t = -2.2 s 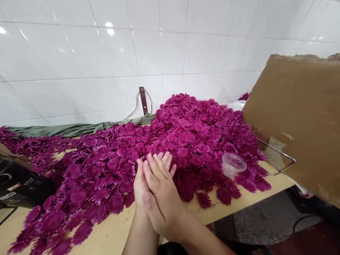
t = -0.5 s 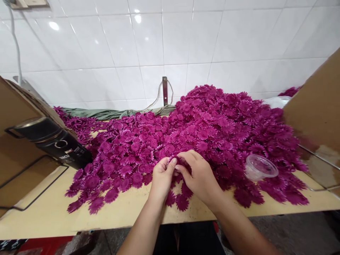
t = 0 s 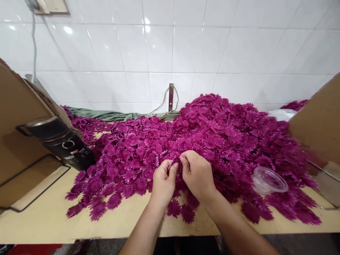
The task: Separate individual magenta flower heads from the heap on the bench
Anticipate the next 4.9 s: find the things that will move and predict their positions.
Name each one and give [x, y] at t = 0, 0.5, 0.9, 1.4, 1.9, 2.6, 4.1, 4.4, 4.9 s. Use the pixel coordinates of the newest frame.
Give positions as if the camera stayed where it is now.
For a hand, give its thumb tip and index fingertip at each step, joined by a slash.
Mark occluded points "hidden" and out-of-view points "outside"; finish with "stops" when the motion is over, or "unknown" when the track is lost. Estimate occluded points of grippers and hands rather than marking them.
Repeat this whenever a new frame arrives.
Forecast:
stack of magenta flower heads: [177, 164] [168, 160] [182, 165] [179, 169] [176, 167] [173, 167] [191, 157] [188, 159] [179, 149]
left hand: [179, 164]/[177, 169] [173, 158]/[170, 170] [189, 166]/[183, 174] [184, 169]/[179, 177] [177, 162]/[178, 174] [177, 169]/[176, 170] [195, 165]/[192, 153] [189, 160]/[189, 161] [184, 154]/[180, 143]
right hand: [185, 157]/[180, 161] [179, 151]/[180, 141] [187, 161]/[180, 160] [194, 137]/[194, 126] [182, 167]/[178, 169] [198, 135]/[198, 137] [201, 144]/[212, 155] [199, 150]/[203, 159] [202, 148]/[205, 154]

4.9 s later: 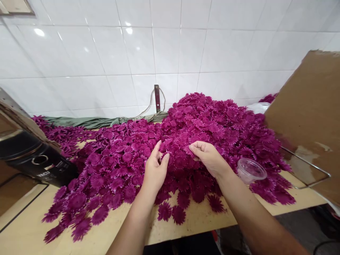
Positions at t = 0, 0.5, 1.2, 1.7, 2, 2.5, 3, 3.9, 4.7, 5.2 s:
stack of magenta flower heads: [165, 150] [176, 162] [166, 158] [170, 162] [166, 164] [165, 163] [158, 167] [158, 160] [162, 166] [158, 169]
left hand: [171, 155]/[166, 144] [180, 162]/[180, 161] [169, 158]/[169, 159] [174, 163]/[174, 162] [169, 163]/[167, 168] [169, 170]/[166, 169] [162, 166]/[161, 170] [160, 164]/[159, 157] [166, 169]/[164, 174] [156, 164]/[154, 178]
right hand: [186, 147]/[190, 152] [176, 151]/[187, 159] [177, 147]/[179, 137] [171, 160]/[167, 160] [168, 159]/[165, 158] [172, 152]/[173, 156] [176, 144]/[177, 141] [179, 139]/[179, 132] [169, 157]/[165, 162] [157, 168]/[155, 163]

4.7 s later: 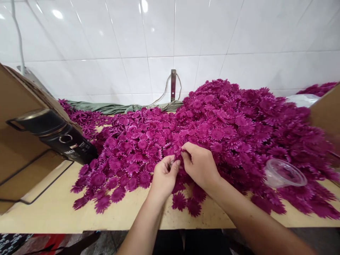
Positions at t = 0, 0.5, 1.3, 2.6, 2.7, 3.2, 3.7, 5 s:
stack of magenta flower heads: [179, 157] [176, 159] [176, 158] [180, 165] [182, 172] [177, 162] [176, 161] [183, 174]
left hand: [185, 161]/[182, 165] [175, 155]/[170, 168] [173, 152]/[174, 164] [186, 166]/[182, 172] [185, 168]/[181, 174] [180, 165]/[176, 173] [176, 157]/[172, 169] [183, 169]/[177, 181]
right hand: [187, 149]/[183, 153] [175, 158]/[173, 154] [176, 161]/[173, 157] [190, 141]/[185, 144] [195, 135]/[190, 137] [182, 152]/[179, 156] [177, 160]/[175, 154] [198, 142]/[196, 144]

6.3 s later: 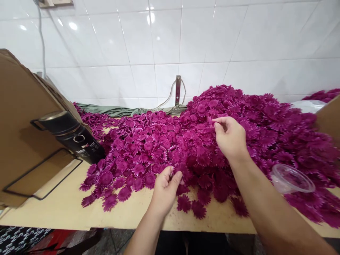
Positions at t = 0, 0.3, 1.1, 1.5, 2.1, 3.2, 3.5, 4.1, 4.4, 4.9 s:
stack of magenta flower heads: [179, 174] [178, 159] [179, 169] [177, 164] hidden hidden hidden hidden hidden hidden
small clump of magenta flower heads: hidden hidden hidden hidden [189, 160] [191, 167] [195, 186] [207, 170] [210, 170] [218, 172]
left hand: [184, 169]/[181, 175] [184, 162]/[177, 170] [182, 167]/[177, 175] [181, 163]/[179, 168] [175, 167]/[176, 162] [186, 167]/[188, 170] [167, 144]/[168, 149] [199, 162]/[201, 159] [203, 168]/[207, 171] [210, 168]/[214, 170]
right hand: [211, 127]/[208, 122] [183, 157]/[181, 152] [196, 143]/[198, 144] [195, 144]/[193, 137] [190, 158]/[188, 162] [187, 169]/[193, 177] [187, 185]/[192, 191] [208, 169]/[206, 177] [209, 172]/[205, 172] [214, 173]/[218, 186]

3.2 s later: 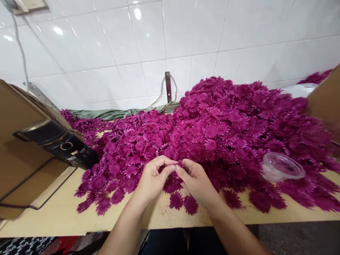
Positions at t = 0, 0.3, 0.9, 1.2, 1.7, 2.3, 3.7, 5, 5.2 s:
small clump of magenta flower heads: [179, 164] [183, 183] [195, 167] [199, 166] [205, 167] [197, 183] [204, 175] [189, 149] [189, 146]
left hand: [174, 165]/[177, 167] [155, 143]/[156, 148] [186, 159]/[188, 156] [191, 165]/[196, 167] [197, 164]/[201, 166] [165, 129]/[163, 134] [188, 140]/[181, 145] [194, 147]/[191, 151] [191, 147]/[185, 149]
right hand: [175, 167]/[182, 175] [175, 183]/[180, 189] [196, 165]/[196, 174] [195, 168]/[194, 168] [200, 169]/[206, 181] [197, 189]/[199, 192] [202, 175]/[201, 173] [191, 153]/[186, 154] [193, 154]/[187, 154]

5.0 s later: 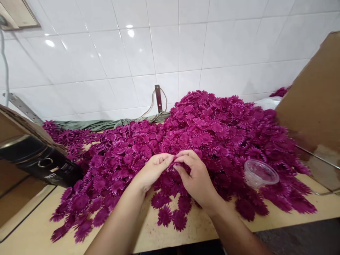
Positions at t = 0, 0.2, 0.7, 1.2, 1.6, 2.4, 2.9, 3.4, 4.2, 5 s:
small clump of magenta flower heads: [175, 160] [175, 157] [172, 165] [184, 151] [195, 133] hidden hidden hidden hidden hidden
magenta flower head: hidden hidden hidden hidden hidden [183, 166] [173, 177] [159, 171] [127, 163] [173, 183]
left hand: [179, 158]/[177, 163] [176, 159]/[172, 161] [177, 154]/[166, 164] [176, 143]/[171, 157] [167, 134]/[162, 140] [187, 164]/[184, 165] [179, 171]/[175, 175] [159, 167]/[158, 170] [133, 156]/[132, 161] [177, 184]/[178, 187]
right hand: [177, 165]/[172, 165] [179, 165]/[173, 165] [175, 164]/[172, 167] [183, 152]/[180, 154] [201, 136]/[201, 135] [184, 160]/[198, 172] [175, 178]/[186, 186] [207, 145]/[209, 138] [174, 184]/[177, 196] [174, 176]/[183, 188]

